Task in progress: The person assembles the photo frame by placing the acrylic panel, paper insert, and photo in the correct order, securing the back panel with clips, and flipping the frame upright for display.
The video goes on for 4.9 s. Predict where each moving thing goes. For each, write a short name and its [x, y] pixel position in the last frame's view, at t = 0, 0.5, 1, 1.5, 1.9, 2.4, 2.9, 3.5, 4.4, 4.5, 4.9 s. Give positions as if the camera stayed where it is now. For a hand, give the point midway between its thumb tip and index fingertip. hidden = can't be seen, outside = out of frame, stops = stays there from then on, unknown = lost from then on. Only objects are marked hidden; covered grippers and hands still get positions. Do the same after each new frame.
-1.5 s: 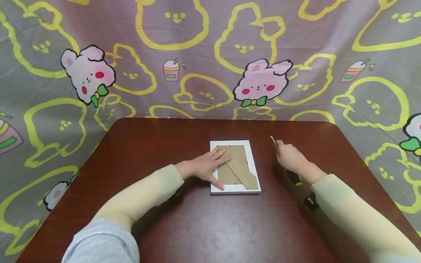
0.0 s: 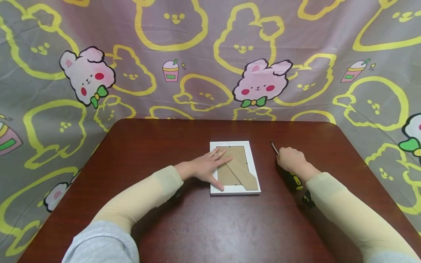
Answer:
white photo frame: [234, 167] [234, 167] [234, 167] [234, 167] [234, 167] [233, 167] [234, 164] [234, 159] [230, 140] stops
right hand: [281, 159] [281, 160] [280, 144] [260, 149] [255, 159] [250, 163] [251, 163] [249, 160] [248, 147] stops

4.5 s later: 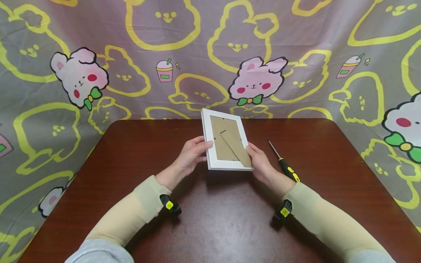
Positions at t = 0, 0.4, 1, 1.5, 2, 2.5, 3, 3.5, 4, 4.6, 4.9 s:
white photo frame: [227, 140] [228, 142] [227, 147] [228, 149] [221, 145] [220, 137] [224, 136] [233, 136] [233, 137] [231, 143] [229, 150]
left hand: [212, 141] [201, 128] [202, 122] [205, 126] [200, 125] [203, 121] [208, 121] [205, 120] [211, 142] [208, 146] [207, 146]
right hand: [246, 145] [248, 145] [247, 147] [244, 150] [242, 135] [226, 143] [233, 142] [245, 134] [246, 130] [247, 141] [247, 150]

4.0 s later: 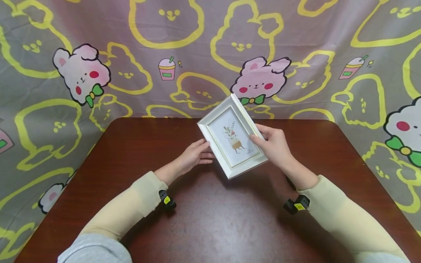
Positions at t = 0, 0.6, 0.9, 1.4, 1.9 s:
white photo frame: [234, 137] [232, 144] [230, 150] [229, 162] [229, 164]
left hand: [211, 142] [209, 146] [208, 147] [210, 153] [209, 162]
right hand: [248, 131] [248, 142] [248, 151] [249, 156] [247, 161]

